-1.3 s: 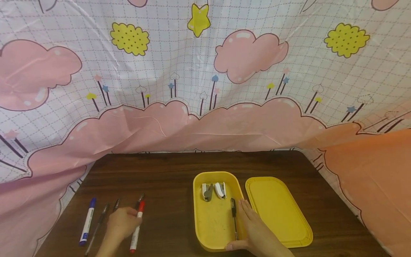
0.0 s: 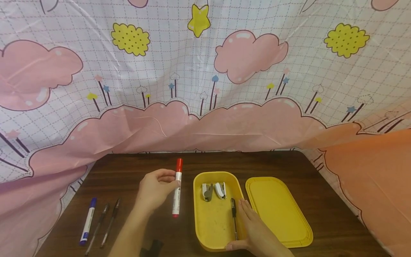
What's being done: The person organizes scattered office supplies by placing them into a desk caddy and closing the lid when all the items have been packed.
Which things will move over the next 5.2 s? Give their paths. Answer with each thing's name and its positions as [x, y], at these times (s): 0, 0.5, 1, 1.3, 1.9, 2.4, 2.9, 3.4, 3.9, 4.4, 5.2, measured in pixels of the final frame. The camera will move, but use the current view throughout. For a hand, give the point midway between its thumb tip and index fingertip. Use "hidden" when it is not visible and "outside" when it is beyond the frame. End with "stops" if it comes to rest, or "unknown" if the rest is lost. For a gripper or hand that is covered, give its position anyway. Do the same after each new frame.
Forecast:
white marker with red cap: [177, 188] [207, 200] [217, 209] [222, 213] [226, 219] [227, 222] [226, 222] [231, 219] stops
left hand: [182, 177] [210, 188] [219, 200] [224, 204] [227, 211] [228, 217] [228, 218] [228, 212] [226, 205] [225, 191] [205, 169]

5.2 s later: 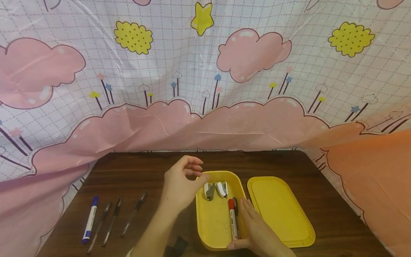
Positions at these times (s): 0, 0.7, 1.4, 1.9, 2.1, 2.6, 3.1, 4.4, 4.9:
clear pen with black cap: [134, 214] [134, 214] [134, 214] [134, 214] [134, 214] [134, 214] [135, 213] [139, 206] [144, 198]
left hand: [208, 169] [168, 157] [136, 175] [134, 191] [136, 196] [138, 202] [140, 206] [141, 202] [147, 193]

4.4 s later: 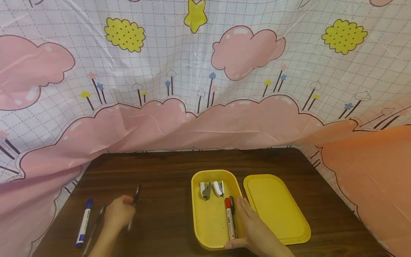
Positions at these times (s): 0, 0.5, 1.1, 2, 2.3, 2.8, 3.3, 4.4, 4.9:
clear pen with black cap: [134, 208] [138, 199] [148, 192] [184, 177] [191, 176] [203, 187] [215, 203] [222, 219] [221, 220]
left hand: [136, 203] [142, 194] [153, 187] [188, 173] [195, 172] [207, 182] [217, 198] [222, 215] [222, 216]

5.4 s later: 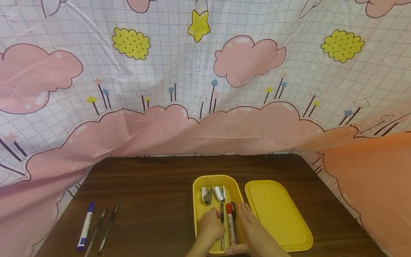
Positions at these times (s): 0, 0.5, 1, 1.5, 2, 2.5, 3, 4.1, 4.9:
left hand: [223, 222] [223, 216] [218, 198] [211, 188] [183, 176] [148, 172] [120, 182] [110, 217] [115, 224]

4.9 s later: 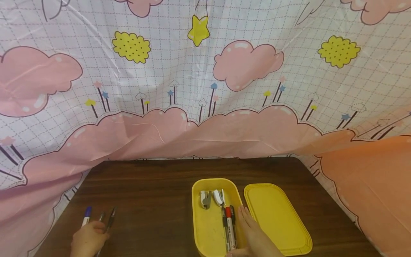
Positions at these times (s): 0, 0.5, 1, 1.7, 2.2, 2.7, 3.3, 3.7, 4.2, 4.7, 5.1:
clear pen with black grip: [107, 231] [108, 228] [108, 225] [130, 201] [152, 185] [186, 187] [212, 200] [219, 213] [222, 221] [224, 225] [224, 228]

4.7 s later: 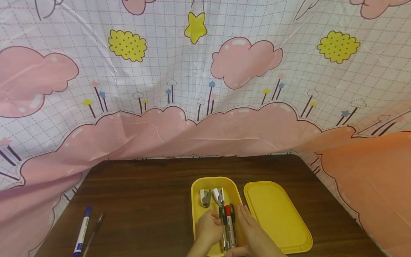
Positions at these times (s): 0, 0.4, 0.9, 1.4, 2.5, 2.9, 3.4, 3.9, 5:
clear pen with black grip: [223, 224] [224, 227] [223, 228] [223, 228] [214, 229] stops
left hand: [224, 221] [224, 223] [225, 225] [226, 221] [220, 205] [210, 194] [186, 181] [159, 173] [96, 208]

